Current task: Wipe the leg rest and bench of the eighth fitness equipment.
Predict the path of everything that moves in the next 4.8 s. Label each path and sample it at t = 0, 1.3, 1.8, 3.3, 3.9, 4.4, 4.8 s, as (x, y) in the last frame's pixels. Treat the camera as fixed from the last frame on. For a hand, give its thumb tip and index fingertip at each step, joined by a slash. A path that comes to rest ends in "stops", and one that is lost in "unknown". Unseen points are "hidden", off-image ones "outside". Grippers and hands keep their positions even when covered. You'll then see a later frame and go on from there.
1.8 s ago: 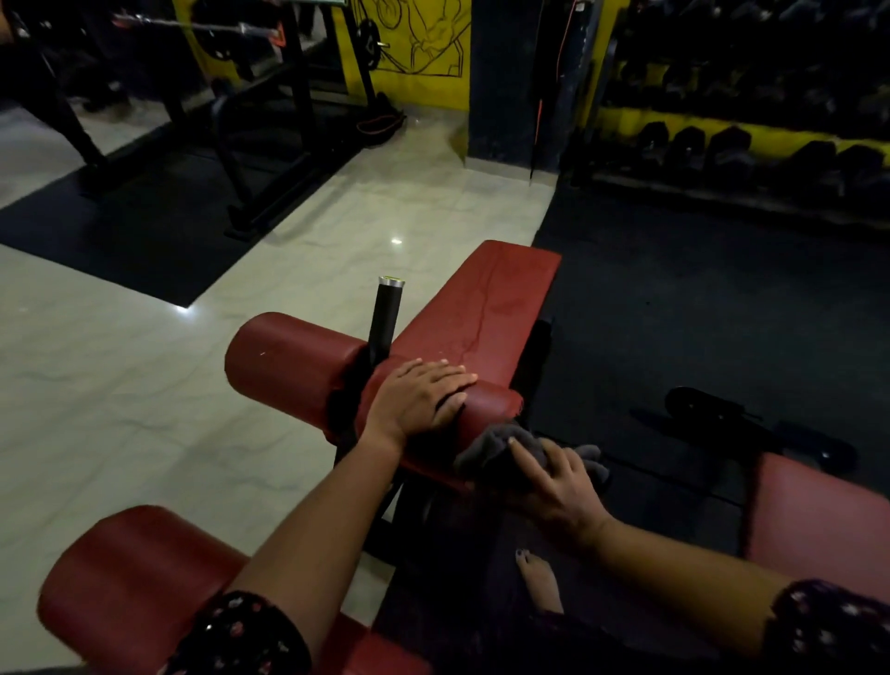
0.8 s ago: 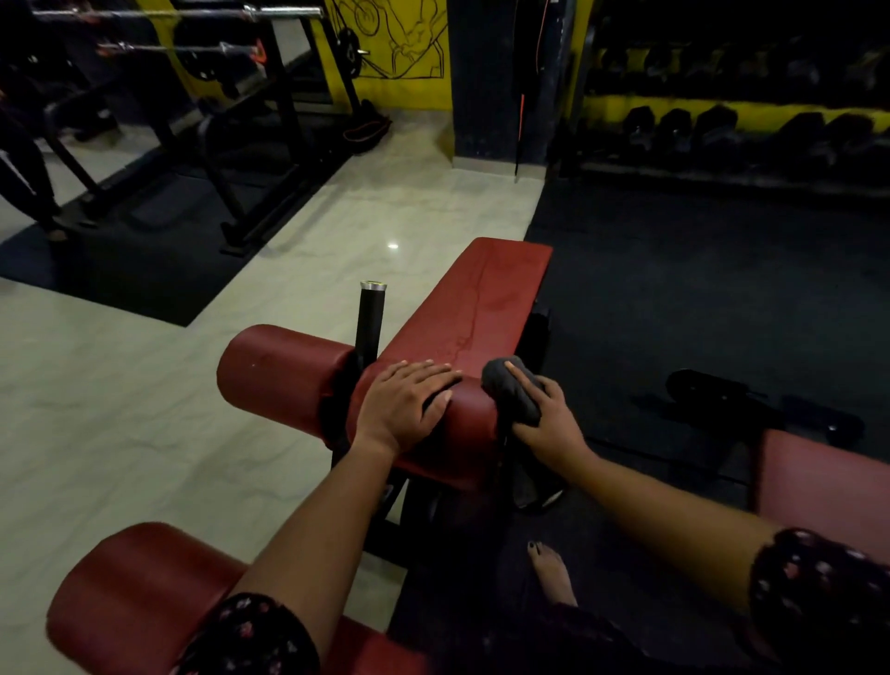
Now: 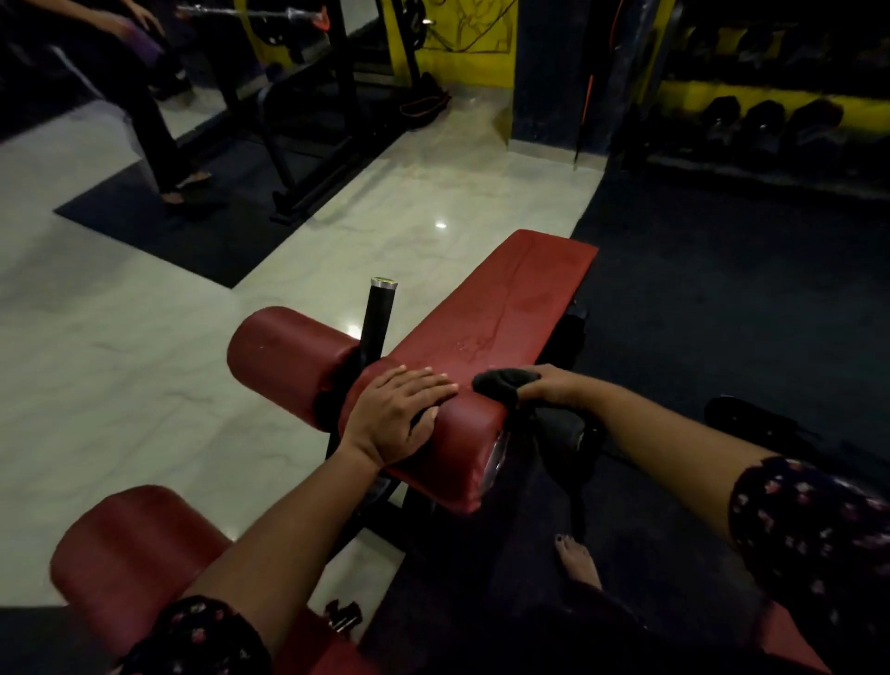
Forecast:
dark gray cleaning cloth: (535, 406) (481, 374) (457, 359) (341, 338) (332, 343) (313, 327) (285, 366)
left hand: (434, 407)/(452, 385) (444, 379)/(372, 372) (439, 379)/(373, 369) (381, 354)/(325, 396) stops
right hand: (517, 404)/(510, 392) (499, 381)/(463, 364) (452, 367)/(415, 344) (332, 331)/(331, 367) (338, 339)/(305, 364) (311, 336)/(280, 355) (274, 383)/(239, 402)

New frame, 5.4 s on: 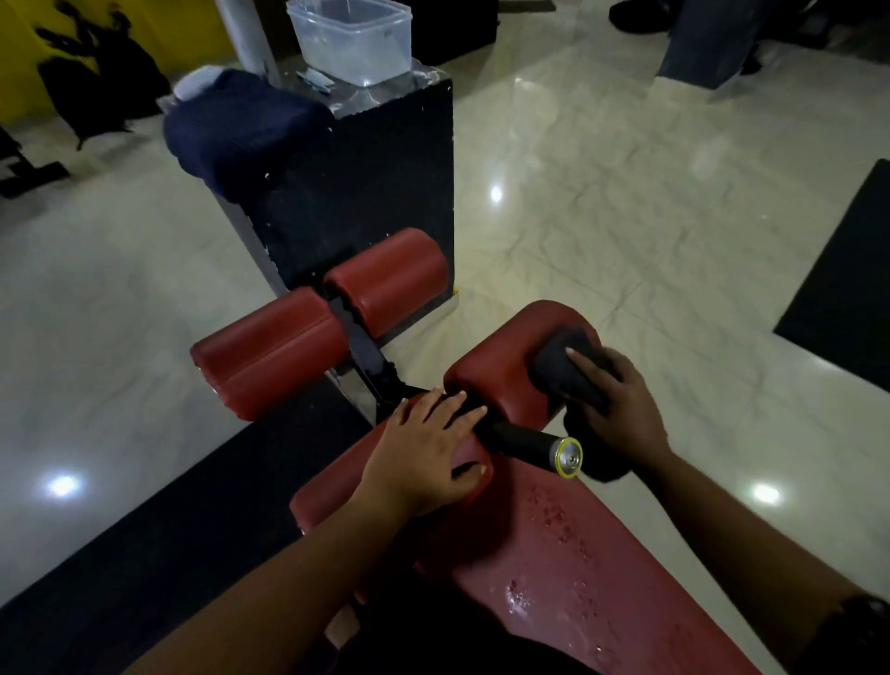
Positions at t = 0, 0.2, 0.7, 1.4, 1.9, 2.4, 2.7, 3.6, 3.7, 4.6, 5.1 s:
dark gray cleaning cloth: (573, 379) (537, 345) (552, 339) (561, 335) (548, 310) (609, 378) (591, 408) (628, 418) (628, 369) (524, 317) (597, 335)
left hand: (483, 460)/(482, 398) (485, 464)/(484, 398) (523, 531)/(543, 427) (529, 461)/(545, 385) (523, 464)/(536, 396) (528, 462)/(535, 397) (527, 463)/(537, 393) (519, 399)/(504, 351) (521, 401)/(507, 354) (522, 403)/(527, 370) (519, 400)/(523, 374)
right hand: (564, 390)/(558, 342) (515, 339)/(502, 303) (547, 351)/(543, 306) (552, 326)/(543, 291) (539, 304)/(537, 276) (604, 376)/(628, 353) (590, 394)/(595, 393) (624, 388)/(637, 379) (623, 343)/(633, 334) (508, 308)/(498, 306) (597, 322)/(576, 292)

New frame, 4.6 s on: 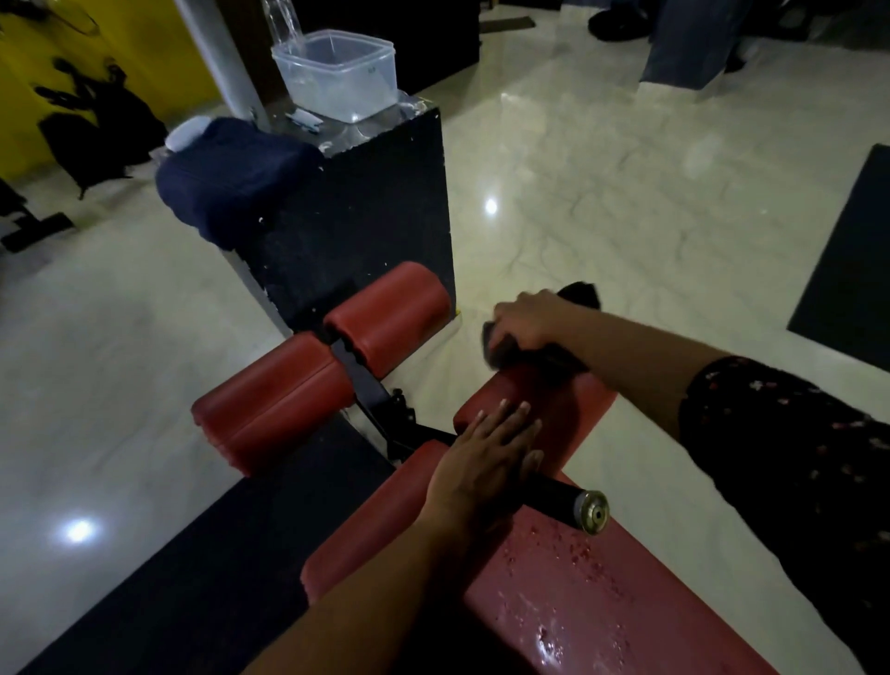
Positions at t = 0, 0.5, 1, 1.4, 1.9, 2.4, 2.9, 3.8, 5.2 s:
dark gray cleaning cloth: (531, 351) (609, 363) (647, 459) (621, 527) outside outside outside (478, 575) hidden
left hand: (538, 452)/(540, 410) (535, 448)/(536, 415) (533, 452)/(537, 415) (523, 460)/(526, 426) outside/(512, 655) (442, 635)/(479, 560) (464, 596)/(476, 508) (455, 581)/(464, 503) (452, 577)/(462, 506)
right hand: (514, 343)/(503, 340) (609, 351)/(584, 319) (634, 441)/(628, 400) (585, 530)/(584, 501) outside/(550, 620) outside/(537, 668) outside/(536, 637) (442, 631)/(452, 557) unknown

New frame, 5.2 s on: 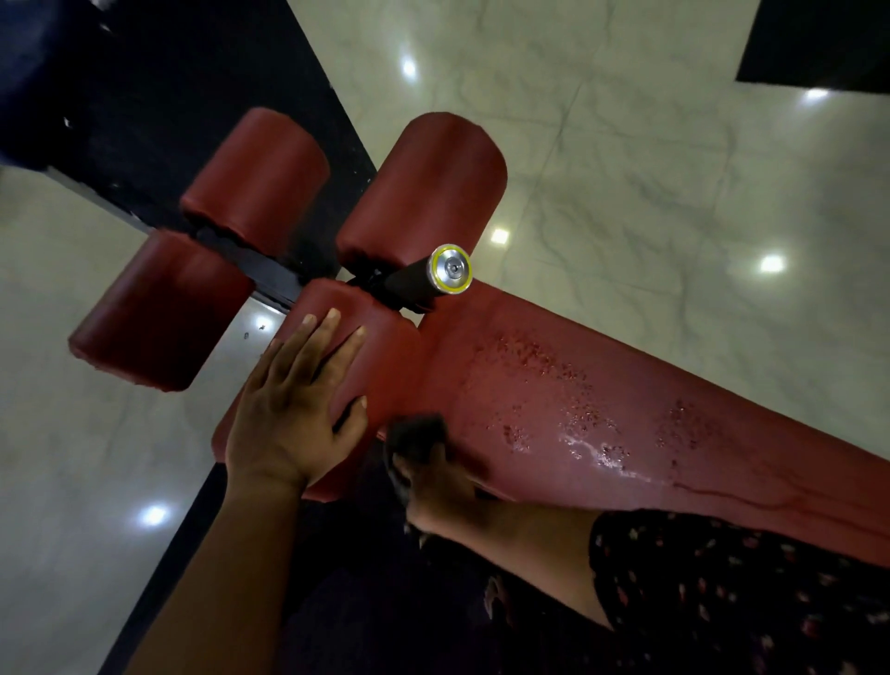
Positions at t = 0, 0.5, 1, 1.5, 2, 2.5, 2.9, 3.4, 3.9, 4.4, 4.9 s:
dark gray cleaning cloth: hidden (439, 388) (426, 404) (503, 311) (482, 398) (503, 419) (552, 330) (498, 450) (572, 361) (620, 345) (544, 502)
left hand: (358, 394)/(350, 327) (357, 396)/(349, 329) (358, 394)/(349, 327) (358, 393)/(352, 327) (359, 396)/(353, 327) (356, 391)/(366, 347) (361, 394)/(366, 353) (361, 396)/(364, 352) (361, 397)/(358, 344) stops

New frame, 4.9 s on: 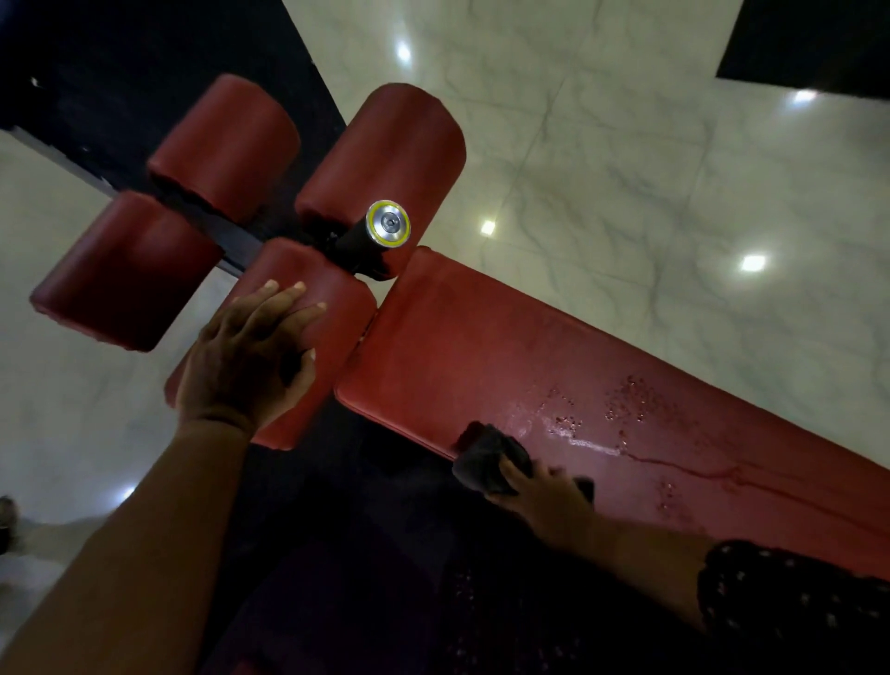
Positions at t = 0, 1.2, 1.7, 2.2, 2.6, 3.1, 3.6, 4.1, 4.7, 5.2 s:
dark gray cleaning cloth: (495, 465) (522, 470) (535, 466) (589, 440) (574, 410) (607, 316) (563, 486) (598, 360) (602, 460) (599, 460)
left hand: (304, 343)/(310, 300) (301, 342)/(307, 300) (430, 450)/(454, 425) (538, 359)/(560, 335) (543, 346)/(555, 312) stops
right hand: (531, 507)/(485, 492) (541, 582)/(506, 522) (568, 551)/(532, 515) (578, 520)/(567, 454) (569, 468)/(554, 422) (592, 348)/(589, 314) (520, 556)/(542, 478) (587, 395)/(584, 360) (553, 517)/(580, 452) (548, 480)/(575, 463)

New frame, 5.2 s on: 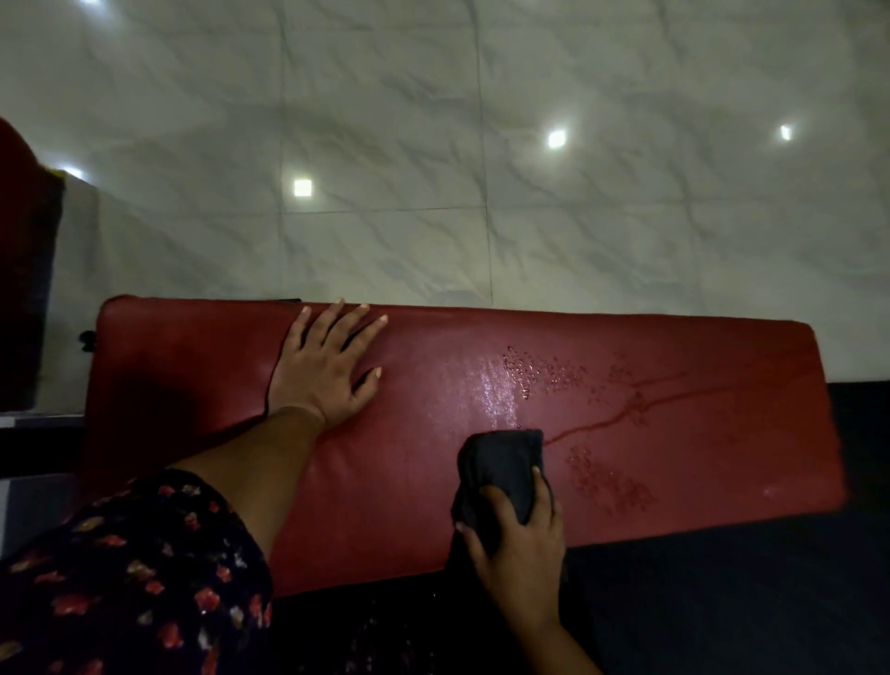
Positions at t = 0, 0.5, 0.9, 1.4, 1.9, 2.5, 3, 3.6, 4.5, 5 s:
dark gray cleaning cloth: (502, 475) (500, 427) (488, 322) (520, 402) (563, 530) (529, 306) (579, 506) (569, 385) (631, 532) (634, 331)
left hand: (375, 365)/(376, 315) (379, 372)/(375, 327) (407, 383)/(411, 345) (464, 377)/(462, 348) (472, 362)/(463, 321) (470, 359)/(463, 315) (477, 364)/(467, 317) (483, 367)/(473, 321) (574, 369)/(573, 330) (573, 364)/(573, 329)
right hand: (454, 537)/(477, 496) (490, 485)/(482, 444) (486, 336)/(475, 301) (502, 456)/(500, 405) (514, 608)/(531, 532) (527, 328)/(521, 291) (569, 607)/(566, 521) (571, 439)/(559, 397) (639, 606)/(623, 553) (634, 353)/(623, 320)

